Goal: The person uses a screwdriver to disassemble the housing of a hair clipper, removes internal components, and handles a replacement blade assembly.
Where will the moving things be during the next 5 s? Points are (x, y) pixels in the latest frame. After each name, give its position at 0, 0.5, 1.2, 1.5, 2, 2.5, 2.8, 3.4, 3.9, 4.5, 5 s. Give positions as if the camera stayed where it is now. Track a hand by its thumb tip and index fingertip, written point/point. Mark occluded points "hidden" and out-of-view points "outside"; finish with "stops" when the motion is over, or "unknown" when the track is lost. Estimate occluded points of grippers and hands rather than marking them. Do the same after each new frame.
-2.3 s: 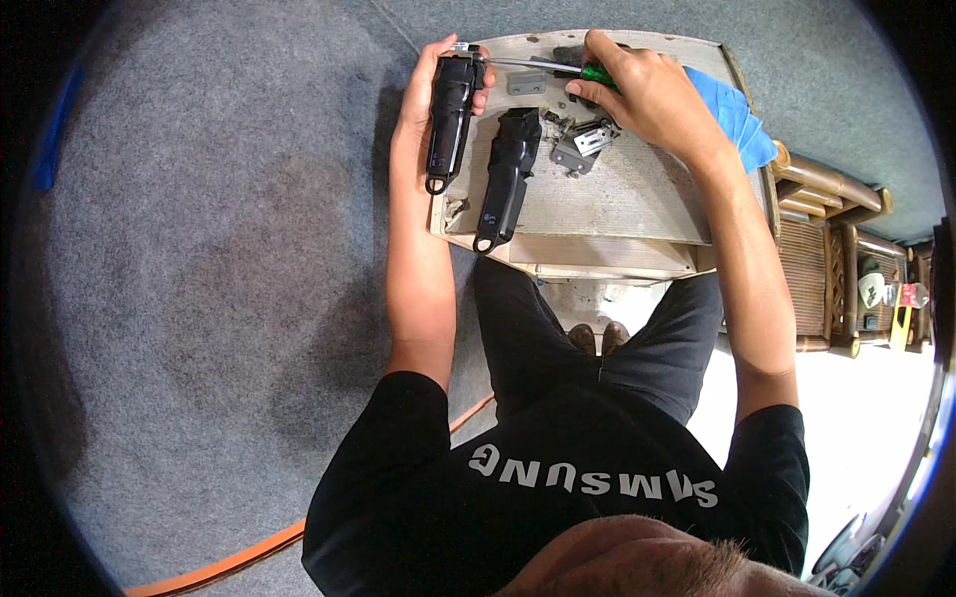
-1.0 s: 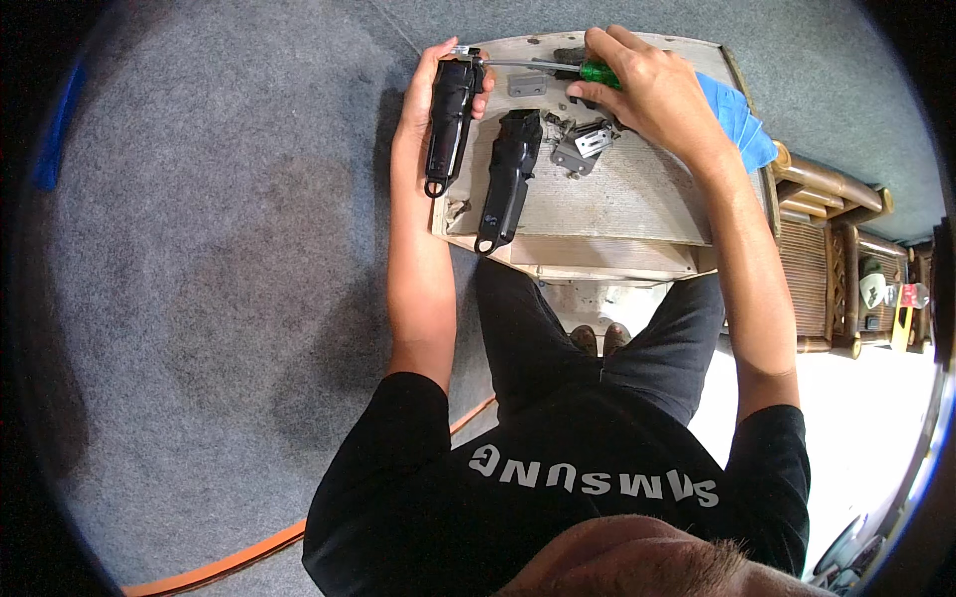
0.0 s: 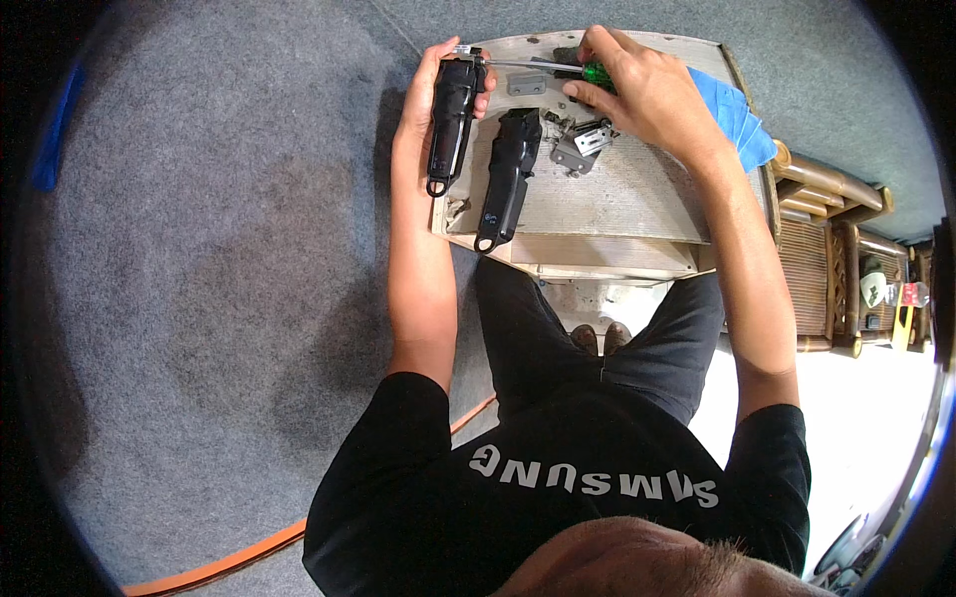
green-handled screwdriver: (593, 72) (593, 69) (594, 67) (593, 67) (597, 70) (586, 45) (529, 42) (525, 54) (522, 58) (514, 62) (526, 56)
right hand: (583, 84)/(593, 55) (580, 83)/(594, 60) (583, 74)/(590, 47) (592, 82)/(598, 53) (588, 77)/(594, 49) (555, 55)/(565, 40) (498, 59)/(505, 50) (497, 68)/(506, 58) (504, 78)/(511, 68) (498, 83)/(508, 60) (505, 79)/(505, 62)

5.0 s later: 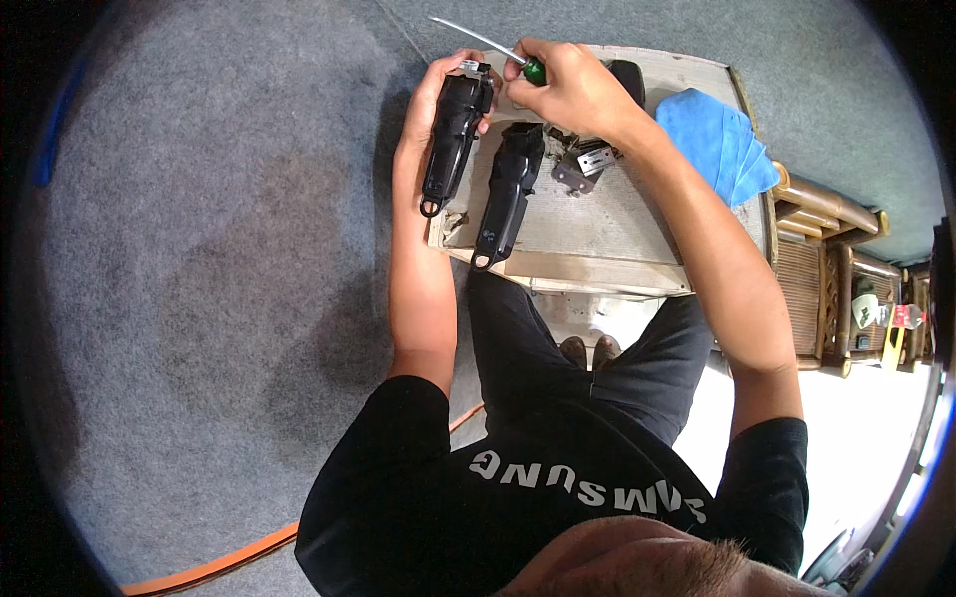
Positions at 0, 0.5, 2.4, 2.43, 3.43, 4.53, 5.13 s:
black hair clipper: (454, 140) (462, 132) (469, 131) (469, 130) (466, 131) (481, 135) (472, 142)
green-handled screwdriver: (533, 70) (567, 42) (593, 66) (595, 65) (598, 62) (542, 64) (532, 72)
left hand: (460, 56)/(486, 66) (459, 49)/(483, 61) (459, 55)/(490, 59) (458, 55)/(489, 58) (455, 55)/(489, 59) (476, 57)/(498, 63) (475, 59)/(506, 60)
right hand: (510, 92)/(511, 74) (561, 56)/(557, 33) (588, 75)/(602, 66) (589, 78)/(603, 67) (585, 82)/(604, 60) (517, 79)/(532, 71) (514, 91)/(529, 74)

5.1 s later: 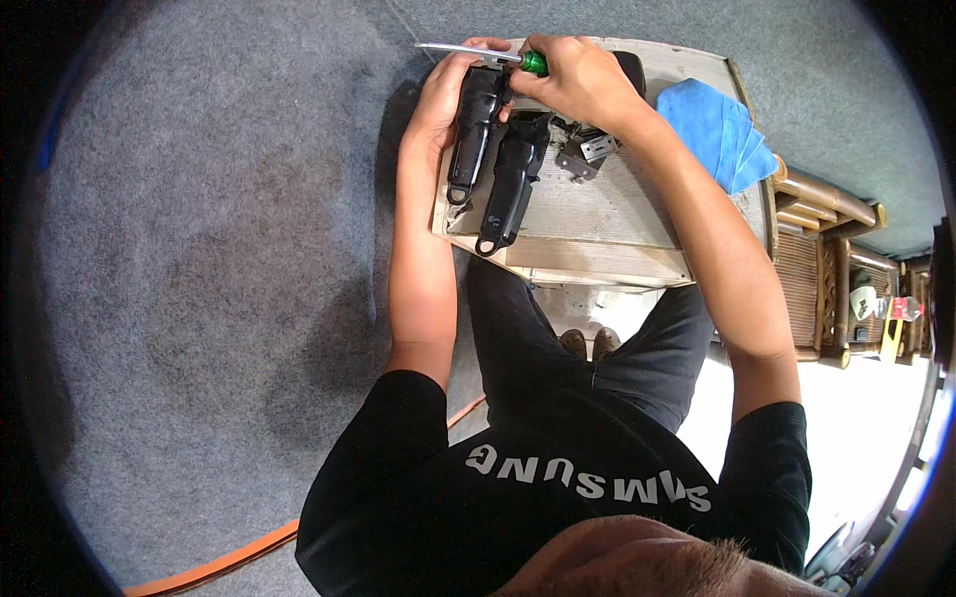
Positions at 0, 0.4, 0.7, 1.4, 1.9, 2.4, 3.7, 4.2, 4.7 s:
green-handled screwdriver: (533, 63) (535, 60) (580, 29) (554, 34) (543, 59) (535, 77) (503, 95) (531, 66) (538, 67)
small black plastic lever: hidden (505, 79) (549, 51) (541, 67) stops
left hand: (477, 50)/(508, 51) (466, 47)/(497, 47) (475, 44)/(502, 48) (471, 46)/(509, 62) (485, 55)/(507, 54) (486, 52)/(503, 54) (455, 47)/(483, 48) (480, 47)/(501, 55) (477, 50)/(496, 53)
right hand: (516, 81)/(530, 65) (519, 76)/(532, 58) (556, 42)/(577, 31) (526, 47)/(542, 40) (518, 73)/(515, 54) (508, 87)/(515, 63) (498, 105)/(494, 74) (515, 81)/(513, 57) (533, 80)/(533, 62)

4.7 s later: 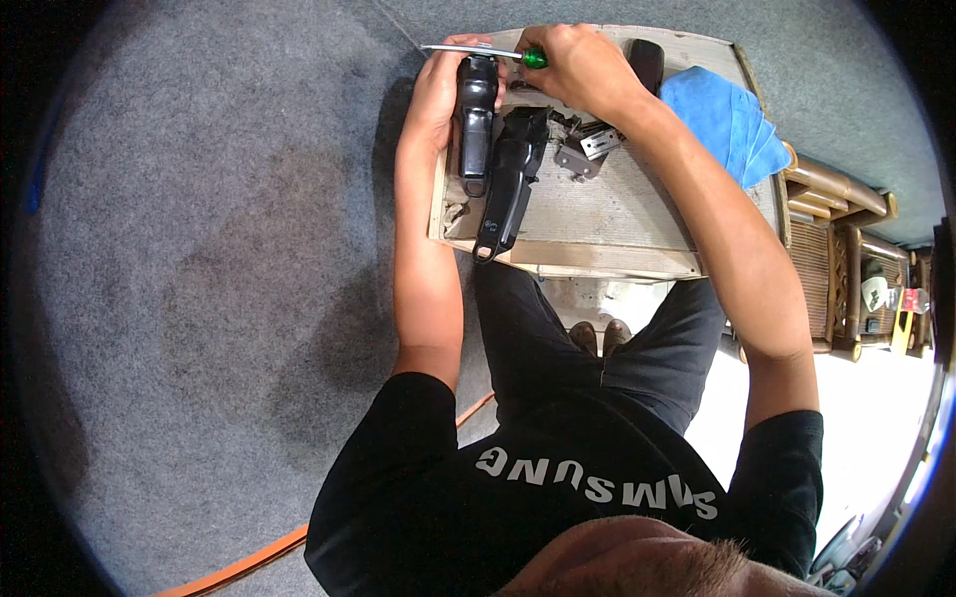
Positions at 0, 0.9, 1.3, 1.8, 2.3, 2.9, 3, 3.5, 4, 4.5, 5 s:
green-handled screwdriver: (533, 58) (524, 53) (524, 59) (540, 35) (538, 39) (527, 52) (531, 47) (592, 29) (598, 33) (596, 84) (581, 89)
left hand: (467, 45)/(488, 46) (466, 54)/(500, 46) (469, 52)/(498, 44) (468, 46)/(495, 46) (480, 52)/(491, 55) stops
right hand: (528, 72)/(528, 53) (497, 66)/(499, 44) (498, 67)/(503, 45) (502, 48)/(512, 31) (502, 55)/(507, 45) (503, 64)/(501, 35) (504, 62)/(501, 31) (589, 44)/(603, 39) (600, 46)/(617, 45) (579, 125)/(577, 110) (567, 125)/(566, 111)

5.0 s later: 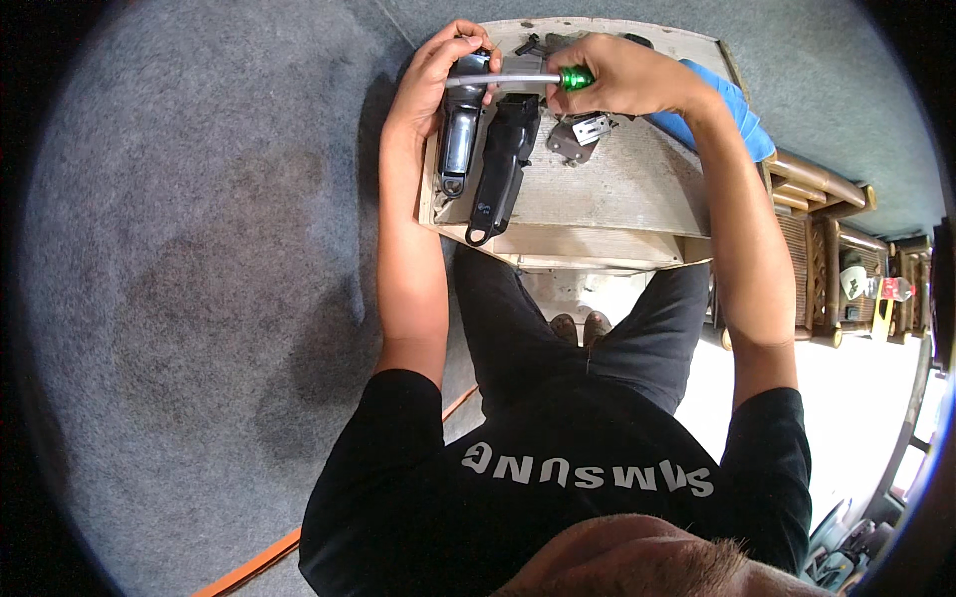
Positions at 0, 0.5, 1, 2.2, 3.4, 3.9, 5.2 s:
green-handled screwdriver: (574, 78) (562, 13) (543, 29) (541, 31) (536, 31) (538, 31) (542, 27)
right hand: (559, 111)/(557, 99) (532, 29)/(539, 41) (521, 42)/(528, 33) (512, 41)/(529, 41) (497, 45)/(502, 39) (495, 48)/(499, 58) (507, 38)/(509, 47)

